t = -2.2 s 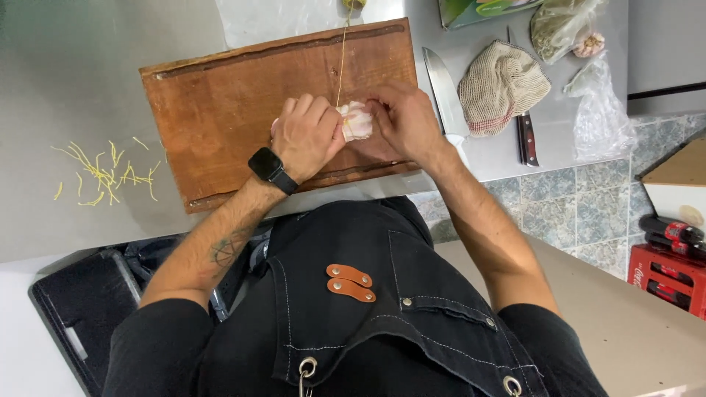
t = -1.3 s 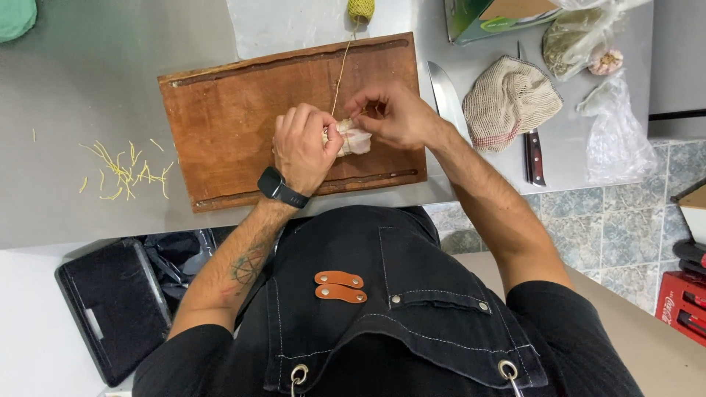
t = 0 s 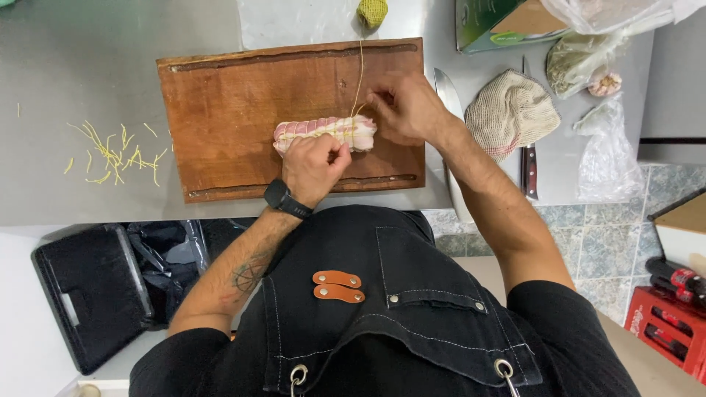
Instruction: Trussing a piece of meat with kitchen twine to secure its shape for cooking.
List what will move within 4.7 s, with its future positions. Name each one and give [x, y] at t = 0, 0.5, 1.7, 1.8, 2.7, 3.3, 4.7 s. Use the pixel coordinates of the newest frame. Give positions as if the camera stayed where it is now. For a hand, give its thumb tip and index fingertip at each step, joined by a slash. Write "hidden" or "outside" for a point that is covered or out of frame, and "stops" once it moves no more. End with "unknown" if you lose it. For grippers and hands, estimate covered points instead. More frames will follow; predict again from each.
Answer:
rolled piece of raw meat: [324, 130] [322, 130] [306, 140] stops
strand of yellow twine: [356, 101] [353, 96] [355, 115] [356, 121] [345, 123] [350, 122] [350, 107]
left hand: [342, 144]/[333, 157] [345, 145]/[330, 127] [355, 152]/[353, 156] [349, 149]/[349, 153] [339, 133]/[323, 114] [349, 128]/[347, 129] [361, 156]/[358, 151]
right hand: [369, 98]/[380, 110] [366, 109]/[348, 106] [354, 107]/[370, 113] [356, 127]/[359, 125] [349, 133]/[348, 132] [350, 132]/[350, 130] [345, 98]/[345, 101]

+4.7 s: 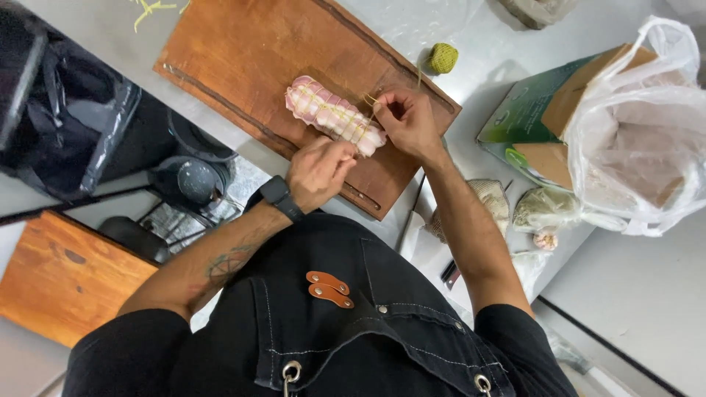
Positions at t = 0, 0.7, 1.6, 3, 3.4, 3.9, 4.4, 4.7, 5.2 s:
white-handled chef's knife: [419, 212] [435, 200] [367, 197] [437, 201] [422, 203] stops
strand of yellow twine: [373, 112] [400, 101] [410, 99] [400, 106] [400, 106] [390, 65] [415, 150] [398, 165] [371, 159]
left hand: [353, 158]/[353, 153] [358, 134]/[355, 123] [367, 113]/[357, 99] outside outside [383, 50]/[405, 29] [410, 140]/[405, 140] [395, 138]/[391, 138] [386, 130]/[373, 112]
right hand: [376, 103]/[374, 105] [403, 233]/[429, 223] [353, 213]/[375, 184] [407, 227]/[430, 217] [402, 146]/[412, 145] [392, 80]/[393, 75] [421, 160]/[428, 154] [397, 196]/[395, 197] [354, 191]/[354, 182]

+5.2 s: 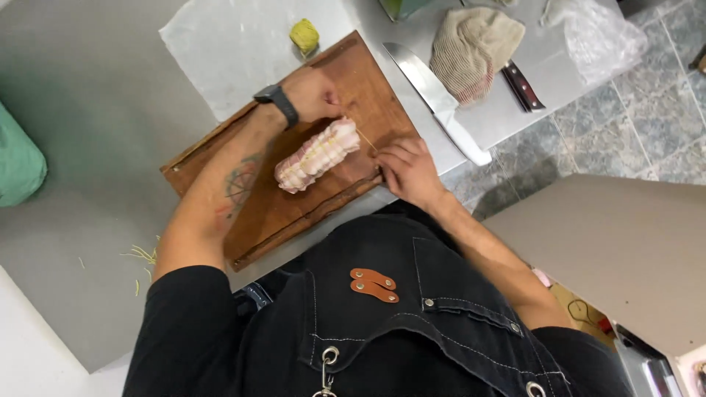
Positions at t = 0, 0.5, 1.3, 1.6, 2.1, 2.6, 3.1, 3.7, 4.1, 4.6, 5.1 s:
strand of yellow twine: [362, 135] [359, 151] [338, 115] [331, 109] [321, 105] [317, 104] [315, 101] [316, 100] [315, 89] [312, 90] [309, 96]
left hand: [344, 108]/[323, 115] [335, 114]/[326, 119] [331, 105]/[328, 106] [332, 117]/[333, 115] [325, 114]/[326, 114] [337, 125]/[331, 127] [332, 121]/[334, 120] [330, 119]/[328, 121] [333, 116]/[329, 119] [333, 114]/[330, 118] [339, 140]/[333, 145]
right hand: [383, 162]/[375, 159] [373, 164]/[364, 163] [346, 132]/[349, 120] [323, 117]/[324, 115] [328, 111]/[324, 113] [331, 113]/[323, 112] [335, 121]/[331, 103] [347, 140]/[343, 129] [354, 148]/[353, 144] [353, 143]/[347, 138] [346, 113]/[342, 108]

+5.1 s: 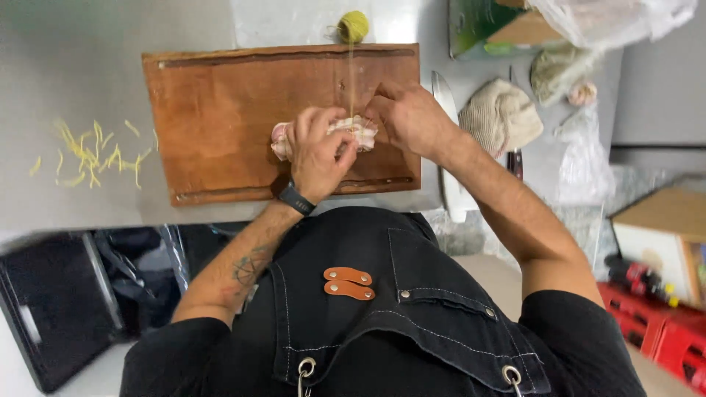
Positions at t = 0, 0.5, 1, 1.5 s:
left hand: [354, 143]/[346, 145] [356, 148]/[357, 156] stops
right hand: [375, 123]/[375, 118] [374, 104]/[368, 106] [367, 117]/[380, 122] [365, 141]/[360, 139]

